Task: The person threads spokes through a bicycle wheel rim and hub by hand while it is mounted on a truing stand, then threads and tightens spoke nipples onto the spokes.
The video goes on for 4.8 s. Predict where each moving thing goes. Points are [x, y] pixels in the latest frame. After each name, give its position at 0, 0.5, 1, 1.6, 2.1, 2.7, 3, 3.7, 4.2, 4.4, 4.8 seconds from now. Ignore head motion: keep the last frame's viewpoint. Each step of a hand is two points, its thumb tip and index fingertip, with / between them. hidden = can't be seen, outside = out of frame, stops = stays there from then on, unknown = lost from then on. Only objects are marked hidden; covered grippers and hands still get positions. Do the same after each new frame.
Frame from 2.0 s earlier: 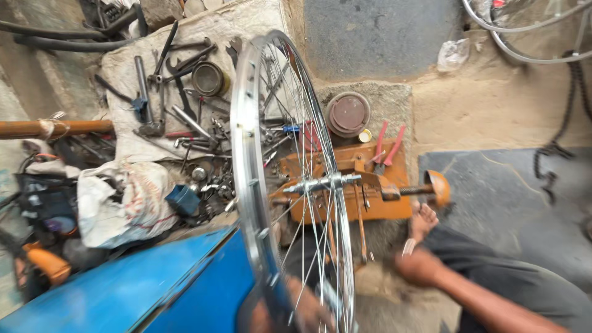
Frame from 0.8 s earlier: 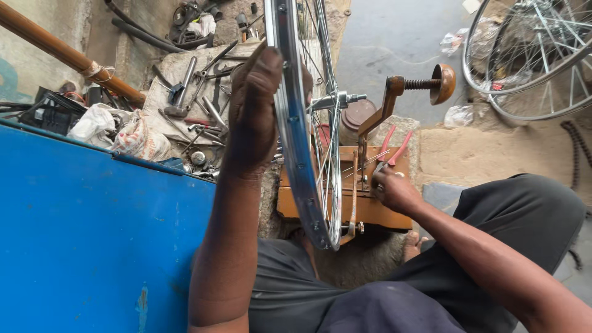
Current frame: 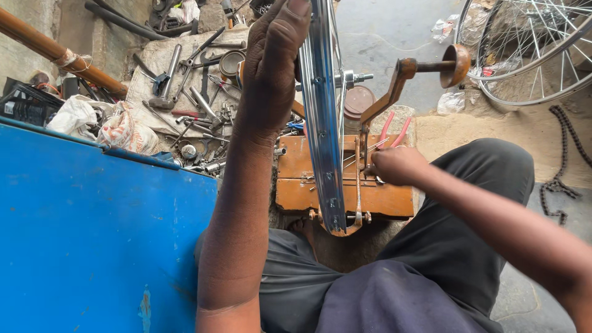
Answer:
chrome spoked bicycle wheel: [324, 88] [319, 84] [319, 82] [339, 71] [343, 61] [346, 58] [316, 72] [328, 72] [363, 77] [351, 75] [362, 72]
left hand: [279, 26]/outside [280, 35]/[306, 5] [280, 48]/[297, 21] [330, 84]/[352, 88] [329, 131]/[335, 135] [294, 81]/[315, 112] [251, 60]/[242, 62] [211, 63]/[209, 53] [209, 61]/[215, 59] [261, 74]/[238, 37] [248, 73]/[250, 70]
right hand: [369, 171]/[382, 168] [384, 191]/[376, 200] [387, 195]/[379, 207] [341, 111]/[334, 109] [336, 120]/[339, 98] [338, 113]/[342, 93] [331, 118]/[334, 95] [341, 119]/[341, 96] [352, 117]/[335, 119] [332, 135]/[326, 131] [332, 137]/[329, 125]

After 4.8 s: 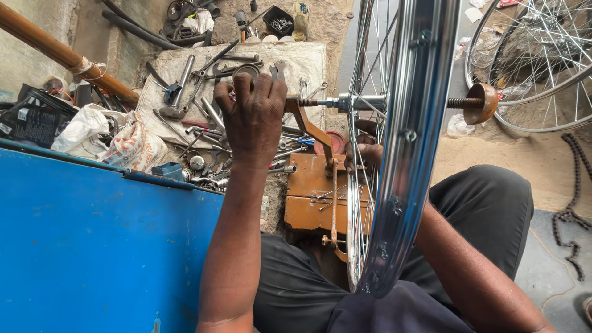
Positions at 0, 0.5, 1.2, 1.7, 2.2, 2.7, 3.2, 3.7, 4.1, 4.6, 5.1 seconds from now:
chrome spoked bicycle wheel: [393, 106] [401, 106] [370, 108] [386, 108] [369, 103] [380, 109] [398, 107] [407, 106] [401, 106] [390, 121] [390, 121]
orange clamp knob with screw: [481, 104] [481, 104] [481, 104] [481, 104] [497, 111] [486, 108] [486, 104] [483, 103] [485, 103] [478, 92] [483, 98]
orange clamp knob with screw: [259, 102] [265, 101] [271, 101] [273, 104] [273, 104] [273, 104] [273, 104] [273, 104] [273, 104] [276, 99] [282, 97]
left hand: [273, 94]/[276, 92] [264, 100]/[277, 84] [282, 102]/[283, 98] [386, 122]/[379, 61] [392, 112]/[378, 90] [382, 106]/[369, 100] [391, 110]/[364, 98] [389, 116]/[372, 81] [370, 119]/[357, 47] [306, 68]/[290, 66] [299, 64]/[291, 75]
right hand: [356, 169]/[352, 156] [356, 174]/[362, 151] [367, 145]/[361, 128] [359, 177]/[366, 154] [499, 133]/[517, 102] [519, 87]/[497, 79] [485, 123]/[489, 77] [480, 92]/[479, 80] [463, 125]/[473, 87] [477, 79]/[474, 89] [474, 69]/[469, 106]

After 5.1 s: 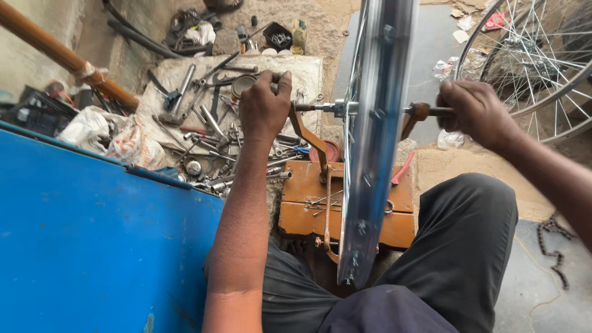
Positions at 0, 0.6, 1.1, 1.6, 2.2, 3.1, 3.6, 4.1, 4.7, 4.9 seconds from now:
chrome spoked bicycle wheel: [375, 111] [375, 111] [375, 111] [375, 111] [375, 111] [349, 127] [351, 131] [347, 132] [358, 131] [361, 131]
ring-shaped metal spoke wrench: [388, 206] [388, 206] [388, 206] [388, 206] [388, 206] [388, 209] [388, 211] [370, 233] [369, 240] [368, 241]
orange clamp knob with screw: [455, 109] [468, 124] [475, 124] [465, 113] [451, 129] [466, 127] stops
orange clamp knob with screw: [270, 102] [275, 127] [275, 137] [275, 137] [275, 137] hidden hidden hidden hidden hidden
left hand: [287, 74]/[280, 83] [254, 118]/[243, 103] [318, 260]/[306, 258] [384, 284]/[359, 271] [384, 294]/[380, 282] [309, 261]/[310, 246] [321, 229]/[333, 216] [335, 227]/[336, 218] [320, 235]/[324, 226] [316, 238]/[323, 229]
right hand: [444, 82]/[443, 116] [441, 102]/[446, 104] [447, 96]/[452, 97] [444, 86]/[447, 90] [429, 100]/[432, 119] [377, 219]/[381, 210] [377, 216]/[385, 209] [378, 234]/[372, 225] [376, 241]/[370, 233] [374, 242]/[369, 233]

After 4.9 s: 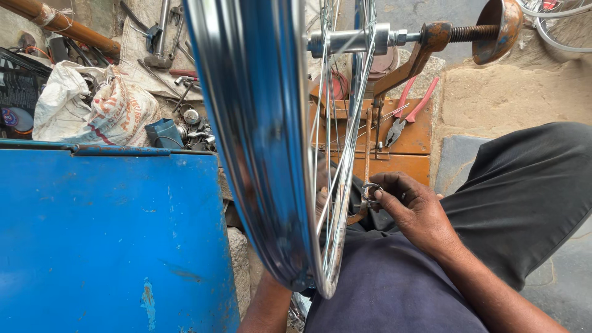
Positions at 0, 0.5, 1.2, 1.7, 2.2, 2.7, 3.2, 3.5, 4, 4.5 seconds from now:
chrome spoked bicycle wheel: [319, 67] [322, 68] [323, 69] [313, 73] [311, 76] [325, 75] [316, 74] [315, 71] [324, 72] [325, 68]
ring-shaped metal spoke wrench: [372, 192] [396, 188] [391, 207] [393, 201] [352, 218] [349, 215] [358, 208] [351, 214] [356, 216] [371, 203]
left hand: [308, 197]/[318, 184] [316, 221]/[326, 206] [323, 197]/[334, 176] [323, 201]/[324, 177] [328, 229]/[322, 211] [337, 213]/[337, 206] [344, 207]/[336, 197] [343, 208]/[339, 206] [344, 208]/[341, 203] [352, 216]/[347, 195]
right hand: [378, 194]/[374, 182] [394, 189]/[390, 180] [379, 215]/[384, 202] [386, 203]/[388, 184] [361, 217]/[352, 203] [358, 219]/[351, 207] [356, 225]/[351, 203] [366, 223]/[359, 192] [367, 222]/[359, 193] [376, 202]/[369, 188]

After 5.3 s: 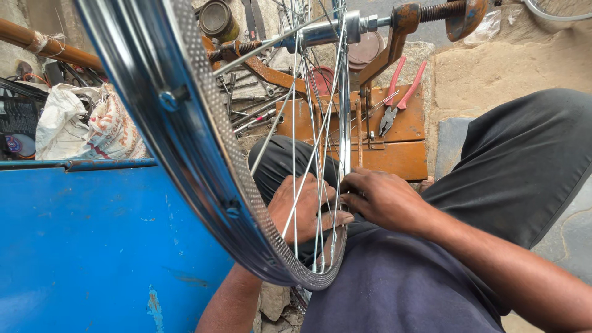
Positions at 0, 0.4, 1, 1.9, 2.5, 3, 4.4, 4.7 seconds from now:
ring-shaped metal spoke wrench: hidden hidden hidden hidden hidden hidden [389, 177] [404, 172]
left hand: [346, 220]/[330, 204] [326, 199]/[317, 196] [341, 217]/[334, 201] [338, 219]/[338, 204] [339, 222]/[338, 208] [344, 227]/[340, 214] [347, 207]/[343, 189] [347, 206]/[343, 191]
right hand: [344, 199]/[348, 192] [343, 200]/[347, 192] [341, 200]/[346, 192] [341, 201]/[342, 193] [343, 207]/[341, 199] [343, 210]/[344, 200] [368, 183]/[370, 178] [379, 173]/[379, 169]

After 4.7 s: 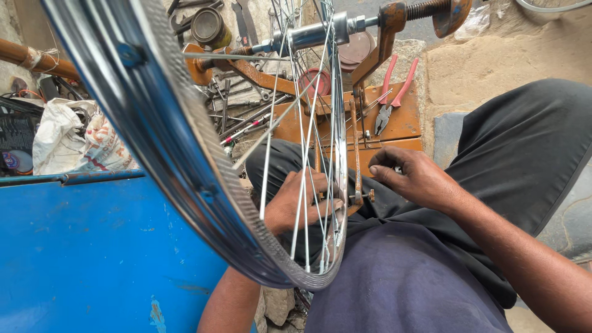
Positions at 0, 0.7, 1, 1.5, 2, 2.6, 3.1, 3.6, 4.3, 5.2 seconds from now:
chrome spoked bicycle wheel: [270, 65] [266, 67] [265, 64] [261, 64] [264, 63] [269, 62] [269, 65] [265, 69] [259, 60] [256, 58]
ring-shaped metal spoke wrench: [398, 169] [385, 179] [382, 182] [384, 180] [384, 181] [385, 180] [388, 179] [397, 175] [397, 162] [396, 164]
left hand: [342, 206]/[338, 191] [342, 213]/[332, 191] [339, 208]/[332, 192] [340, 210]/[333, 196] [342, 214]/[333, 195] [341, 214]/[333, 199] [341, 193]/[335, 182] [342, 190]/[335, 177] [342, 198]/[339, 184] [339, 203]/[337, 193]
right hand: [373, 172]/[373, 167] [399, 179]/[384, 162] [395, 181]/[380, 166] [394, 182]/[380, 166] [394, 183]/[378, 168] [396, 183]/[379, 169] [398, 182]/[381, 168] [408, 179]/[391, 163] [402, 164]/[390, 154] [400, 163]/[389, 154]

